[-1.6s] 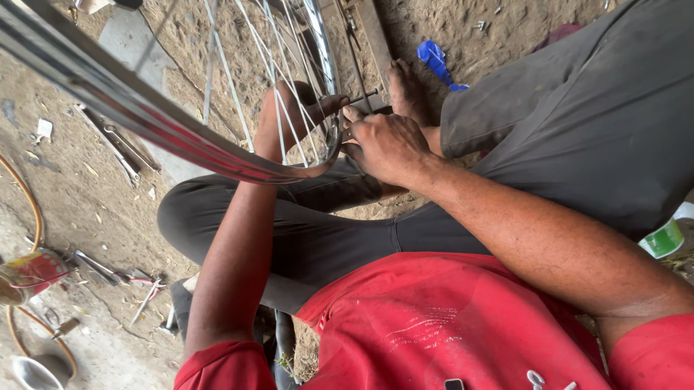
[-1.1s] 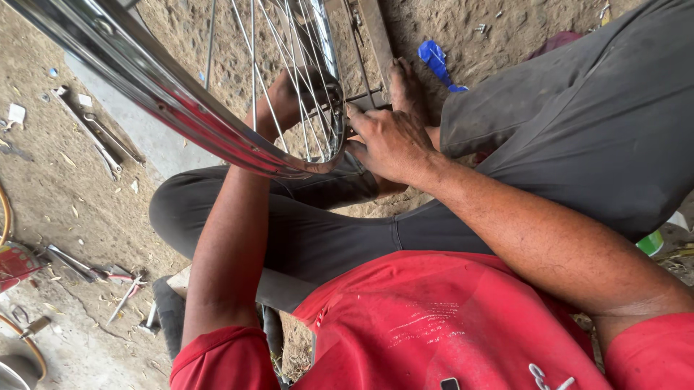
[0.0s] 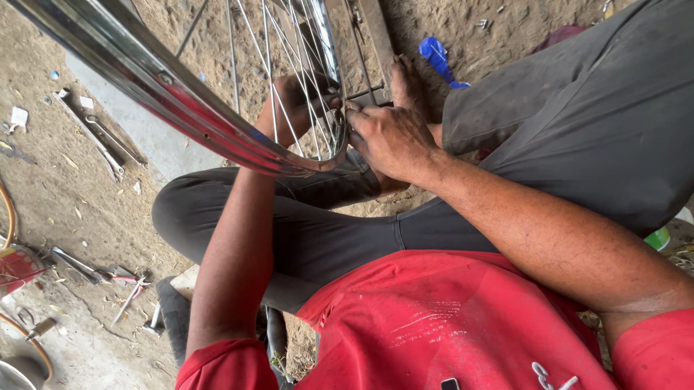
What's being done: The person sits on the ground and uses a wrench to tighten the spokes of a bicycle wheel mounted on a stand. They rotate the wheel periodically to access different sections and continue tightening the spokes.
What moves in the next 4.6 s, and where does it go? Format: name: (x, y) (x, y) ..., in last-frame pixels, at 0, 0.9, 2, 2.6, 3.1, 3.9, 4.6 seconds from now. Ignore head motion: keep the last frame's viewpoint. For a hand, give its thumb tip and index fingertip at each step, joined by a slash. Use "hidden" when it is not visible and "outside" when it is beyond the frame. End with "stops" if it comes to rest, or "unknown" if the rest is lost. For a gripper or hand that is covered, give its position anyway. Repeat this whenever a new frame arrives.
chrome spoked bicycle wheel: (233, 87) (237, 87) (236, 92) (248, 93) (256, 95) stops
left hand: (336, 100)/(332, 90) (332, 106)/(329, 98) (315, 97)/(302, 81) (312, 101)/(303, 76) (338, 85)/(328, 79) (334, 96)/(333, 65) (283, 65)/(303, 73)
right hand: (358, 132)/(347, 115) (364, 133)/(347, 113) (352, 147)/(346, 125) (351, 148)/(349, 125) (350, 146)/(352, 124) (353, 146)/(353, 128) (353, 150)/(359, 130)

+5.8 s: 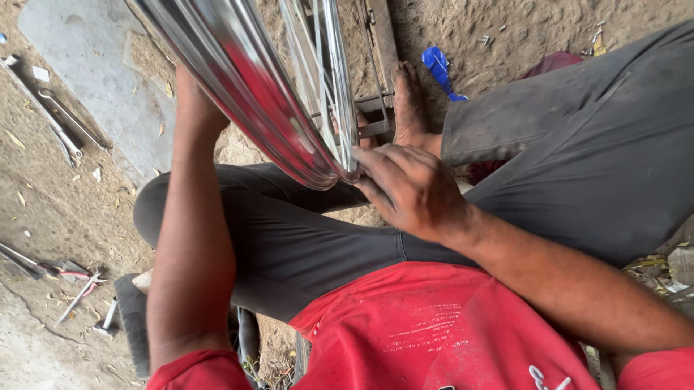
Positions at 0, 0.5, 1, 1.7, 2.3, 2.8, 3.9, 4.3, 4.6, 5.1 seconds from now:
chrome spoked bicycle wheel: (271, 87) (266, 88) (267, 90) (264, 90) (276, 89) (251, 86) (243, 86) (244, 88) (243, 87) (239, 91)
ring-shaped metal spoke wrench: hidden hidden hidden hidden hidden (299, 76) (334, 93) (339, 102) (343, 110) (342, 119)
left hand: (238, 65)/(243, 68) (241, 71)/(245, 68) (241, 73)/(250, 75) (242, 69)/(251, 71) (251, 71)/(257, 73) (288, 73)/(287, 64) (328, 78)/(335, 74) (353, 84)/(340, 75) (343, 109)/(350, 90) (355, 90)/(332, 91)
right hand: (362, 183)/(359, 149) (364, 172)/(356, 134) (361, 171)/(354, 133) (350, 179)/(350, 145) (360, 169)/(354, 142) (361, 169)/(359, 139) (362, 170)/(362, 142) (360, 172)/(360, 145) (352, 181)/(360, 155) (359, 168)/(358, 140)

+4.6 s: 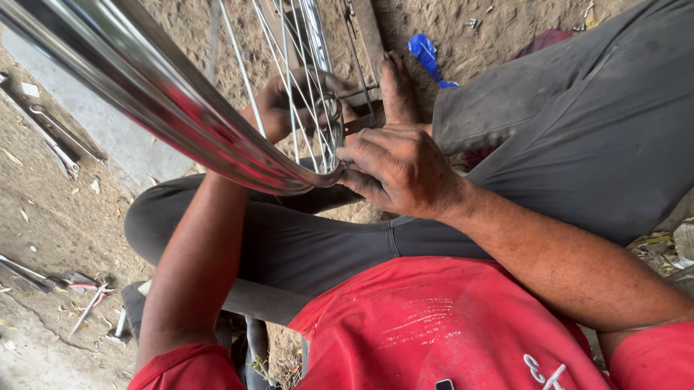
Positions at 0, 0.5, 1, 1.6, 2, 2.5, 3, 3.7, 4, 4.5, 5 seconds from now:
chrome spoked bicycle wheel: (222, 92) (222, 96) (227, 97) (227, 95) (227, 96) (221, 96) (225, 98) (227, 98) (267, 85) (359, 53) (341, 61)
left hand: (328, 108)/(334, 88) (342, 87)/(320, 89) (314, 80)/(304, 59) (280, 68)/(276, 58) (289, 70)/(285, 60) (291, 71)/(288, 63) (291, 72)/(290, 64) (288, 73)/(292, 68) (286, 73)/(290, 69) (255, 76)/(263, 69) (261, 88)/(275, 80)
right hand: (340, 180)/(346, 153) (349, 167)/(345, 139) (348, 167)/(346, 136) (345, 181)/(343, 146) (348, 176)/(341, 142) (339, 184)/(342, 149) (344, 178)/(340, 144) (346, 174)/(340, 138) (338, 177)/(336, 147) (363, 190)/(368, 177) (366, 162)/(371, 147)

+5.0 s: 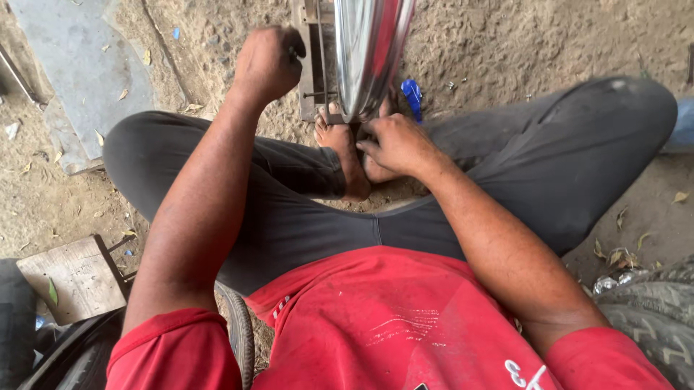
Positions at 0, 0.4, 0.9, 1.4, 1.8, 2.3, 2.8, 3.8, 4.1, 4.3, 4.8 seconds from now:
chrome spoked bicycle wheel: (371, 54) (387, 45) (394, 39) (398, 38) (403, 41) (340, 27) (316, 12) (305, 4) stops
left hand: (284, 55)/(300, 53) (289, 59)/(301, 58) (298, 54)/(310, 56) (314, 55)/(312, 56) (312, 56)/(315, 57) (315, 54)/(314, 55) (303, 45)/(302, 43) (309, 53)/(303, 39) (310, 57)/(304, 38) (312, 58)/(304, 38) (313, 76)/(304, 38)
right hand: (366, 149)/(371, 139) (362, 150)/(366, 134) (359, 150)/(359, 136) (358, 140)/(361, 139) (369, 146)/(372, 149) (361, 140)/(364, 135) (360, 144)/(372, 138) (387, 87)/(392, 88) (387, 83)/(387, 92) (377, 85)/(385, 99) (371, 96)/(387, 107)

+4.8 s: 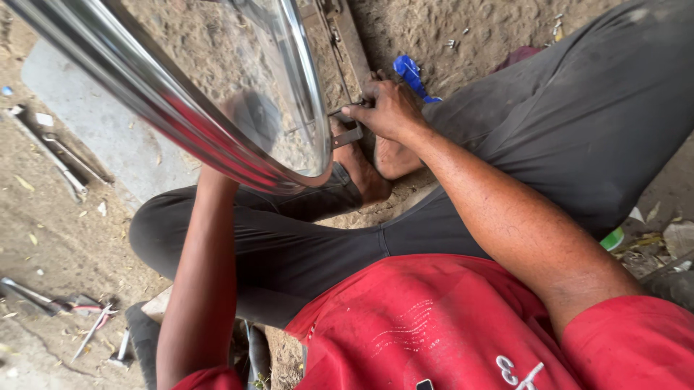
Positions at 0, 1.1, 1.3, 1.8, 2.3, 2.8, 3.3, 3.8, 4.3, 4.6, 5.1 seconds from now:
chrome spoked bicycle wheel: (211, 87) (227, 94) (242, 85) (234, 90) (222, 97) (224, 103) (227, 107) (221, 112) (230, 109) (229, 103) (209, 94)
ring-shaped metal spoke wrench: hidden hidden hidden (268, 223) (280, 222) (283, 220) (272, 221) (291, 172) (265, 180) (248, 186) (214, 197)
left hand: (266, 133)/(245, 102) (340, 163)/(328, 183) (262, 204)/(214, 184) (300, 179)/(240, 173) (317, 181)/(262, 181) (319, 183)/(268, 193) (295, 177)/(260, 181) (316, 191)/(300, 192) (281, 185)/(282, 190) (221, 161)/(225, 168) (184, 163)/(192, 165)
right hand: (345, 112)/(368, 115) (352, 116)/(369, 109) (351, 116)/(370, 98) (351, 116)/(369, 103) (348, 116)/(370, 118) (347, 117)/(370, 120) (346, 117)/(369, 120) (347, 116)/(365, 104) (347, 116)/(368, 117) (346, 115)/(365, 108) (344, 137)/(340, 94)

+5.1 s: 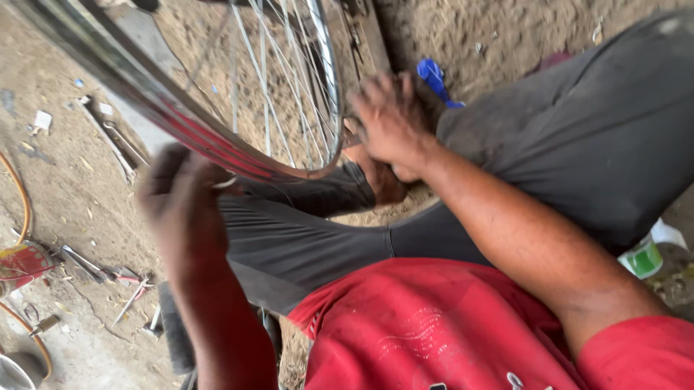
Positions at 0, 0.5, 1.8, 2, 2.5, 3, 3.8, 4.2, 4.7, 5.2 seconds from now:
chrome spoked bicycle wheel: (222, 87) (273, 73) (254, 97) (251, 98) (253, 98) (257, 102) (259, 106) (261, 106) (254, 95) (227, 100)
ring-shaped metal spoke wrench: (224, 183) (211, 159) (235, 173) (238, 166) (239, 150) (239, 168) (250, 161) (257, 163) (291, 148) (319, 136)
left hand: (199, 150)/(207, 153) (207, 153)/(222, 134) (230, 167)/(254, 152) (235, 159)/(253, 148) (245, 148)/(250, 139) (239, 159)/(260, 150) (250, 154)/(262, 147) (257, 156)/(269, 145) (285, 127)/(278, 114) (310, 118)/(309, 103)
right hand: (357, 135)/(356, 93) (338, 162)/(333, 129) (313, 185)/(321, 140) (314, 186)/(326, 146) (316, 185)/(324, 143) (318, 185)/(325, 139) (319, 184)/(326, 139) (320, 184)/(327, 138) (320, 180)/(331, 141) (322, 185)/(340, 130)

